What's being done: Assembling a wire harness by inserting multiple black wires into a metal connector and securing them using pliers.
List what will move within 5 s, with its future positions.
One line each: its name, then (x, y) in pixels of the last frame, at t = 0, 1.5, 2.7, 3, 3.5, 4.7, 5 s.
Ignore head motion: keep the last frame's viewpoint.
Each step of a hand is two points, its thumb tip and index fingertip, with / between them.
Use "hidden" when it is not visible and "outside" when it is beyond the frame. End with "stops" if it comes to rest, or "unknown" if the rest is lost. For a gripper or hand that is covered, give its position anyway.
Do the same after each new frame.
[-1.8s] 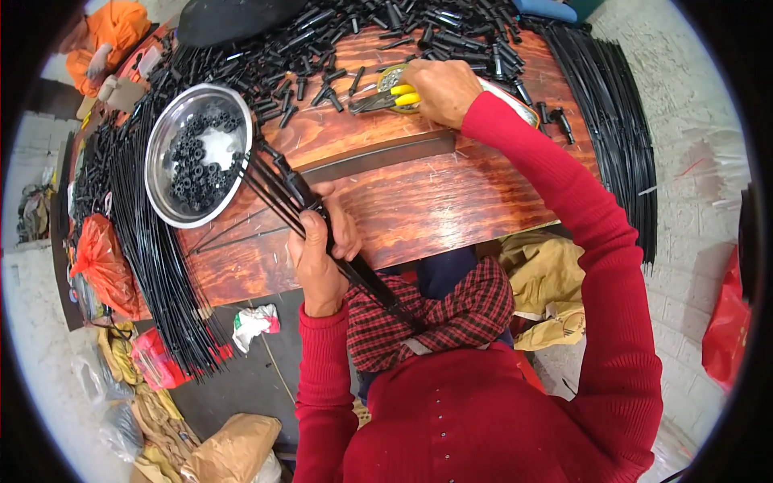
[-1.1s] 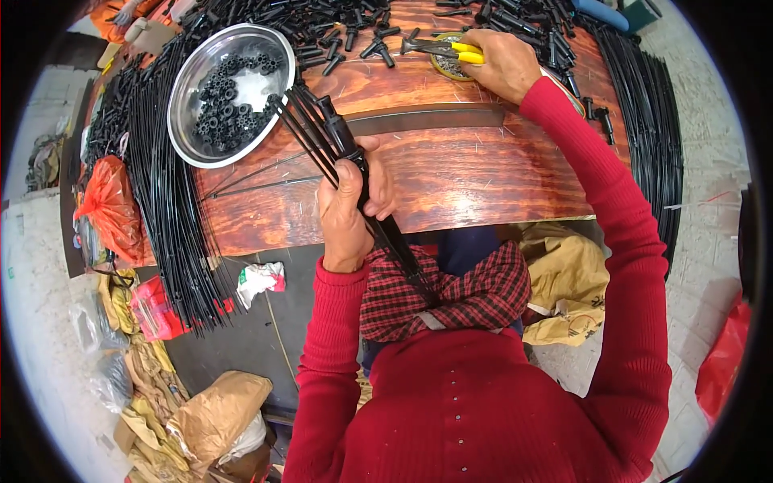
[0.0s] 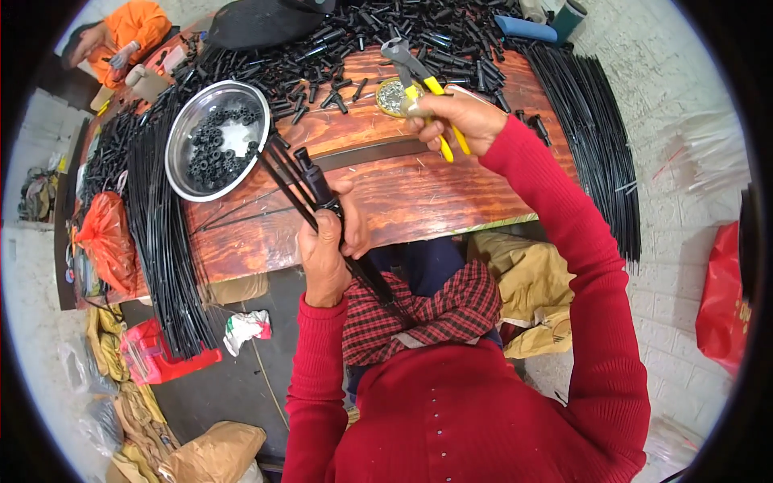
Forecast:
yellow-handled cutting pliers: (423, 87) (453, 372) (459, 253) (451, 247) (455, 237) (466, 285) (462, 279)
black umbrella rib assembly: (331, 223) (372, 311) (370, 311) (372, 309) (378, 300) (365, 289) (368, 292)
left hand: (320, 213)/(347, 184) (423, 341)/(409, 294) (379, 313)/(391, 241) (380, 308)/(391, 246) (396, 299)/(396, 244) (376, 291)/(391, 237) (385, 291)/(400, 248)
right hand: (410, 107)/(407, 114) (442, 346)/(439, 353) (435, 287)/(428, 289) (421, 286)/(409, 275) (421, 273)/(391, 249) (464, 307)/(445, 293) (463, 302)/(444, 292)

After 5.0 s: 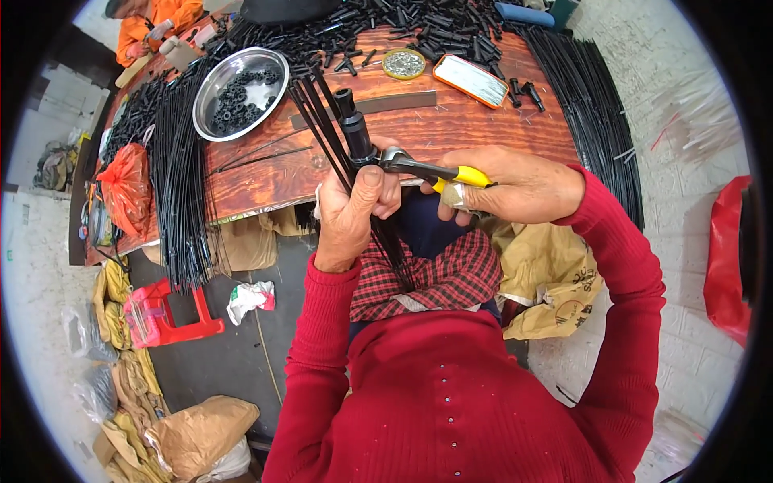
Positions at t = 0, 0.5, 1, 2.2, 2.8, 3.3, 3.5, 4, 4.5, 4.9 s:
yellow-handled cutting pliers: (449, 175) (457, 169) (448, 178) (436, 153) (432, 153) (428, 172) (433, 181) (442, 187) stops
black umbrella rib assembly: (360, 173) (374, 173) (360, 185) (340, 187) (348, 185) (343, 189) (343, 193) (346, 195) (354, 190) (352, 188)
left hand: (374, 163)/(392, 143) (391, 160)/(396, 163) (373, 171)/(385, 157) (321, 162)/(359, 167) (345, 165)/(363, 159) (318, 165)/(367, 144) (318, 172)/(369, 157) (324, 173)/(375, 160) (338, 168)/(385, 160) (338, 166)/(379, 163)
right hand: (450, 193)/(433, 192) (465, 189)/(465, 184) (448, 195)/(448, 208) (443, 173)/(457, 173) (443, 173)/(452, 165) (422, 190)/(442, 207) (423, 198)/(446, 217) (438, 207)/(456, 224) (444, 202)/(455, 213) (442, 199)/(456, 213)

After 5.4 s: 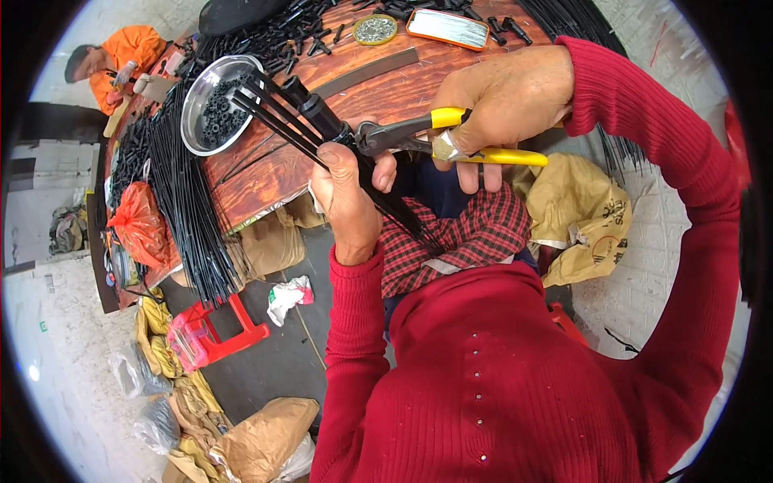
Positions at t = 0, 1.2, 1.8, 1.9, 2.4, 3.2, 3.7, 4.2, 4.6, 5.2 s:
yellow-handled cutting pliers: (436, 133) (429, 155) (449, 153) (451, 152) (442, 146) (422, 147) (418, 100) (413, 95) (428, 95) (428, 95)
black umbrella rib assembly: (343, 162) (333, 178) (347, 180) (347, 182) (345, 178) (327, 171) (308, 197) (302, 201) (224, 284) (375, 213)
left hand: (320, 145)/(369, 122) (303, 167)/(349, 131) (330, 177)/(367, 141) (331, 175)/(367, 142) (321, 171)/(359, 147) (288, 162)/(325, 122) (262, 188)/(308, 165) (259, 193)/(307, 173) (169, 312)/(229, 237) (206, 232)/(216, 216)
right hand: (446, 153)/(457, 164) (421, 168)/(443, 190) (451, 172)/(477, 194) (453, 172)/(483, 191) (446, 168)/(483, 187) (420, 161)/(443, 181) (426, 115)/(432, 93) (429, 114)/(420, 92) (442, 180)/(433, 178) (466, 256)/(440, 205)

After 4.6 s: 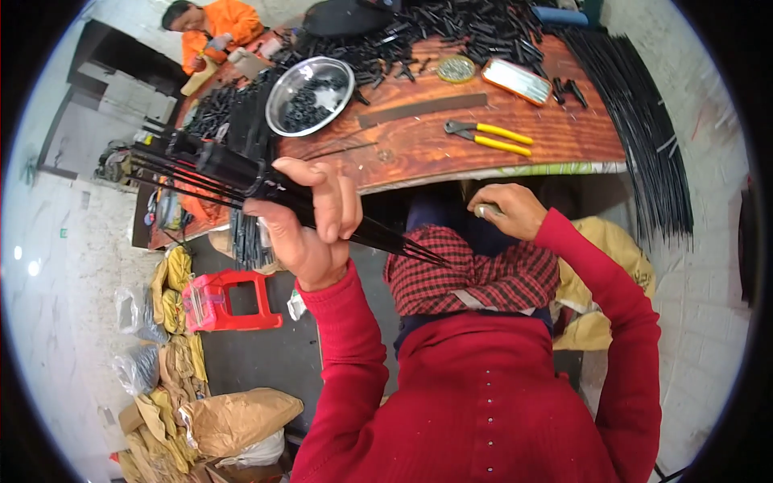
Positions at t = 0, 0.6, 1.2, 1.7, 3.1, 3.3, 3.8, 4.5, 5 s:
black umbrella rib assembly: (296, 203) (420, 221) (530, 220) (548, 185) (455, 190) (449, 187) (435, 186) (451, 172) (464, 170)
left hand: (240, 209)/(316, 169) (272, 191)/(287, 179) (483, 220)/(498, 221) (495, 240)/(503, 240) (443, 130)/(430, 105) (421, 111)/(406, 86) (392, 101)/(392, 80) (424, 114)/(407, 75) (454, 124)/(421, 52)
right hand: (484, 211)/(477, 208) (488, 277)/(477, 230) (551, 190)/(538, 214) (526, 171)/(532, 199) (433, 198)/(441, 221) (425, 198)/(437, 223) (414, 202)/(426, 222) (462, 141)/(450, 118) (469, 107)/(449, 102)

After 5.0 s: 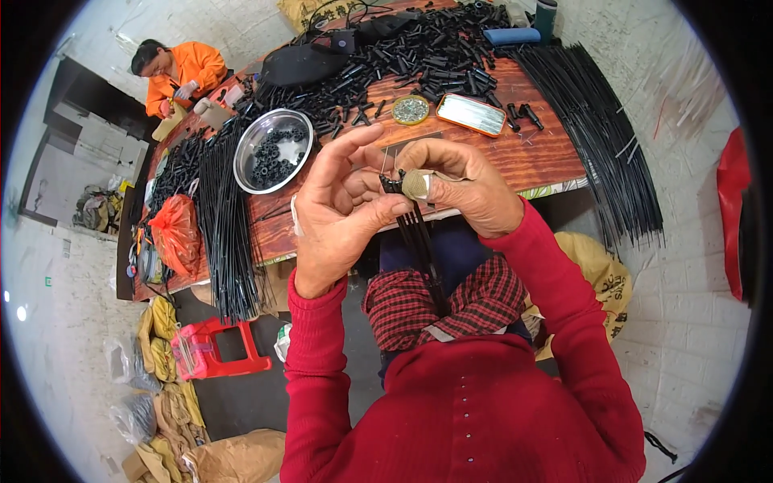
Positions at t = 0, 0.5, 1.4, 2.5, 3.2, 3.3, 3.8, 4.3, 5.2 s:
black umbrella rib assembly: (417, 242) (415, 232) (410, 213) (409, 249) (403, 239) (402, 240) (407, 250) (389, 260) (409, 249)
left hand: (404, 198)/(368, 125) (401, 198)/(388, 157) (400, 197)/(400, 181) (406, 243)/(409, 224) (398, 222)/(397, 207) (396, 227)/(399, 213) (392, 236)/(391, 221) (372, 234)/(371, 220) (404, 219)/(382, 203)
right hand: (417, 183)/(399, 173) (420, 175)/(395, 167) (430, 189)/(407, 172) (432, 219)/(438, 207) (424, 203)/(423, 202) (423, 206)/(424, 203) (414, 222)/(414, 212) (395, 221)/(383, 213) (420, 209)/(396, 199)

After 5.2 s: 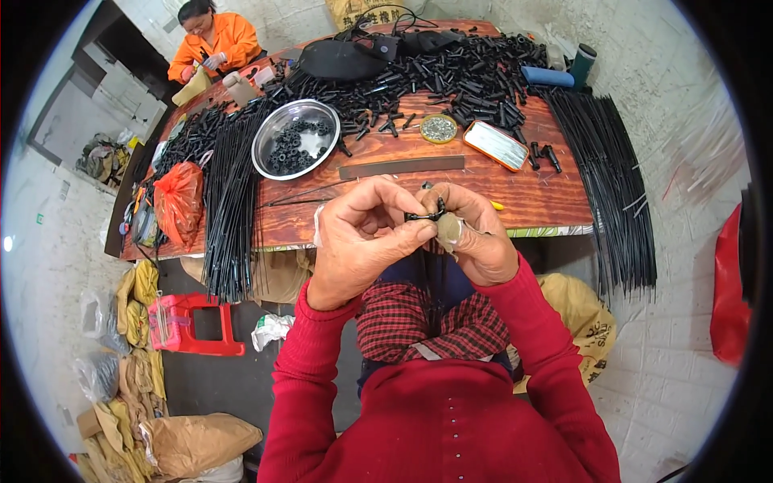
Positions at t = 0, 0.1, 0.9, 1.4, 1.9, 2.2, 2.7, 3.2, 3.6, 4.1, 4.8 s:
black umbrella rib assembly: (432, 263) (435, 264) (438, 262) (437, 261) (430, 287) (434, 302) (435, 287) (439, 277) (445, 277) (425, 276) (414, 232)
left hand: (433, 233)/(415, 215) (433, 233)/(412, 213) (430, 234)/(417, 216) (428, 230)/(416, 209) (421, 282)/(410, 262) (418, 307)/(406, 284) (429, 265)/(416, 252) (424, 238)/(419, 224) (440, 236)/(440, 219) (433, 245)/(425, 229) (292, 149)/(294, 144)
right hand: (453, 227)/(426, 213) (453, 224)/(425, 213) (454, 227)/(435, 220) (457, 222)/(437, 218) (442, 273)/(420, 257) (436, 303)/(424, 279) (451, 269)/(434, 257) (447, 252)/(433, 229) (454, 244)/(449, 232) (447, 250)/(446, 231) (431, 217)/(433, 216)

